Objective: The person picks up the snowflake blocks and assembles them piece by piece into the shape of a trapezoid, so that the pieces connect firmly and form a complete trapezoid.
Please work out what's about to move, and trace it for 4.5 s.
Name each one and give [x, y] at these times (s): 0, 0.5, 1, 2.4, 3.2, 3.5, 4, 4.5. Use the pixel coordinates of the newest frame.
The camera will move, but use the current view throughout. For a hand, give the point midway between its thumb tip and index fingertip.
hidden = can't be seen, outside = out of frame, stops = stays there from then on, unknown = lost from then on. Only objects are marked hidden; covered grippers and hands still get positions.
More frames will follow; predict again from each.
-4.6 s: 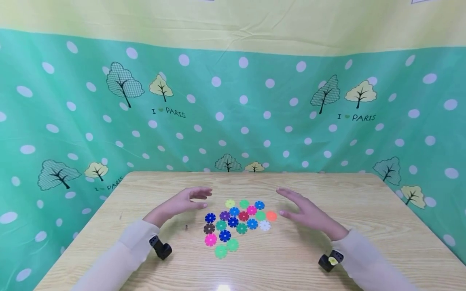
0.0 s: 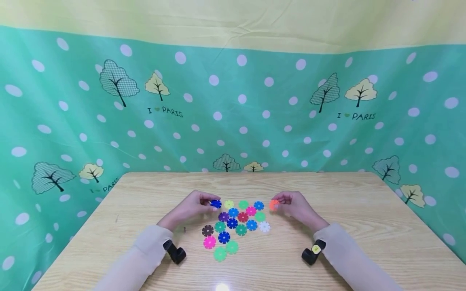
orange snowflake block: [275, 205] [269, 194] [263, 193] [259, 192] [260, 195] [260, 196] [269, 195] [270, 198]
dark blue snowflake block: [216, 204] [232, 193] [246, 192] [249, 193] [250, 195] [250, 196] [260, 196] [261, 199]
left hand: [215, 206] [232, 196] [246, 194] [251, 194] [254, 196] [245, 198] [210, 223] [205, 232]
right hand: [272, 205] [267, 195] [263, 193] [259, 194] [258, 196] [258, 197] [268, 199] [269, 201]

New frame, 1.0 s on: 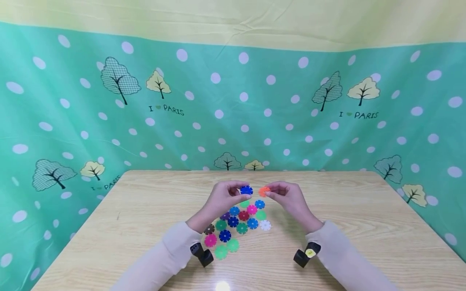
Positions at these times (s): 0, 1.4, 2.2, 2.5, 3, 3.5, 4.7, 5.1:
orange snowflake block: [264, 192] [260, 191] [261, 194] [261, 195] [271, 194] [272, 197] [270, 192] [267, 193]
dark blue snowflake block: [247, 191] [251, 191] [251, 194] [252, 195] [261, 195] [262, 198] [261, 192] [258, 192]
brown snowflake block: [210, 229] [210, 229] [210, 229] [210, 229] [210, 229] [209, 229] [212, 212] [233, 197]
left hand: [247, 192] [253, 193] [255, 195] [246, 197] [211, 221] [206, 230] [211, 214] [229, 196]
right hand: [264, 192] [260, 193] [259, 195] [259, 196] [269, 198] [270, 200] [268, 194] [266, 194]

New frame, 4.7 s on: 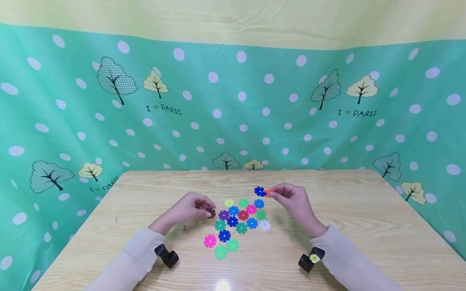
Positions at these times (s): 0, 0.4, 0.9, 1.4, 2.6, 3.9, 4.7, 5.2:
orange snowflake block: [269, 192] [266, 193] [266, 192] [265, 192] [268, 193] [280, 198] stops
dark blue snowflake block: [260, 192] [257, 192] [256, 192] [255, 192] [257, 195] [269, 202] stops
brown snowflake block: [211, 213] [231, 197] [244, 192] [247, 191] [251, 194] [260, 200] stops
left hand: [210, 214] [228, 196] [240, 192] [244, 192] [246, 194] [211, 234] [206, 244] [205, 241]
right hand: [267, 194] [265, 193] [263, 192] [262, 193] [256, 194] [263, 199] [265, 198] [265, 196]

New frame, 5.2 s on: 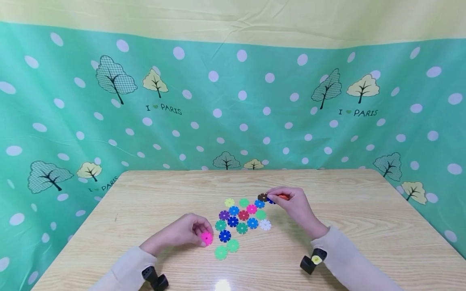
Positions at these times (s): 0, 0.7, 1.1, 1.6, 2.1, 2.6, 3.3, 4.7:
pink snowflake block: [207, 238] [224, 218] [237, 203] [248, 195] [249, 196] [250, 198] [250, 199] [257, 202]
left hand: [205, 242] [222, 219] [235, 204] [245, 196] [247, 196] [249, 196] [249, 199] [217, 252]
right hand: [266, 196] [265, 195] [264, 195] [263, 194] [262, 195] [259, 198] [257, 201] [265, 203]

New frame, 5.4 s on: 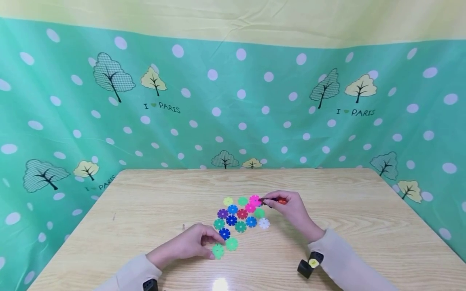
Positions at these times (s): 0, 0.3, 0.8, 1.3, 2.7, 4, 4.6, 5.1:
pink snowflake block: [255, 200] [256, 197] [257, 195] [255, 194] [256, 194] [261, 199] [263, 199] [265, 201]
light green snowflake block: [218, 251] [215, 243] [222, 223] [238, 199] [248, 192] [252, 196] [255, 197] [257, 199]
left hand: [217, 254] [215, 249] [220, 225] [233, 199] [244, 193] [247, 196] [237, 199] [215, 217]
right hand: [263, 201] [264, 198] [265, 195] [263, 195] [263, 194] [253, 202] [255, 201] [258, 203]

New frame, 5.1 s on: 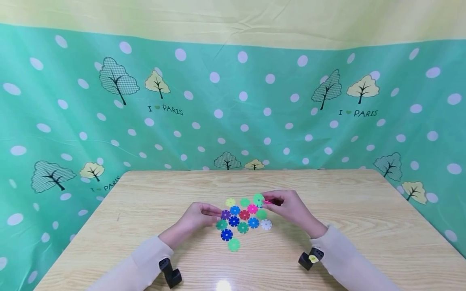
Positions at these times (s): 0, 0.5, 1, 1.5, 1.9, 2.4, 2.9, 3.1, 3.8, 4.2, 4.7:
teal green snowflake block: [221, 225] [221, 225] [223, 225] [222, 226] [221, 228] [219, 227] [218, 221] [225, 214] [244, 200] stops
left hand: [217, 217] [217, 223] [219, 226] [219, 227] [219, 229] [216, 230] [215, 225] [221, 218] [240, 202] stops

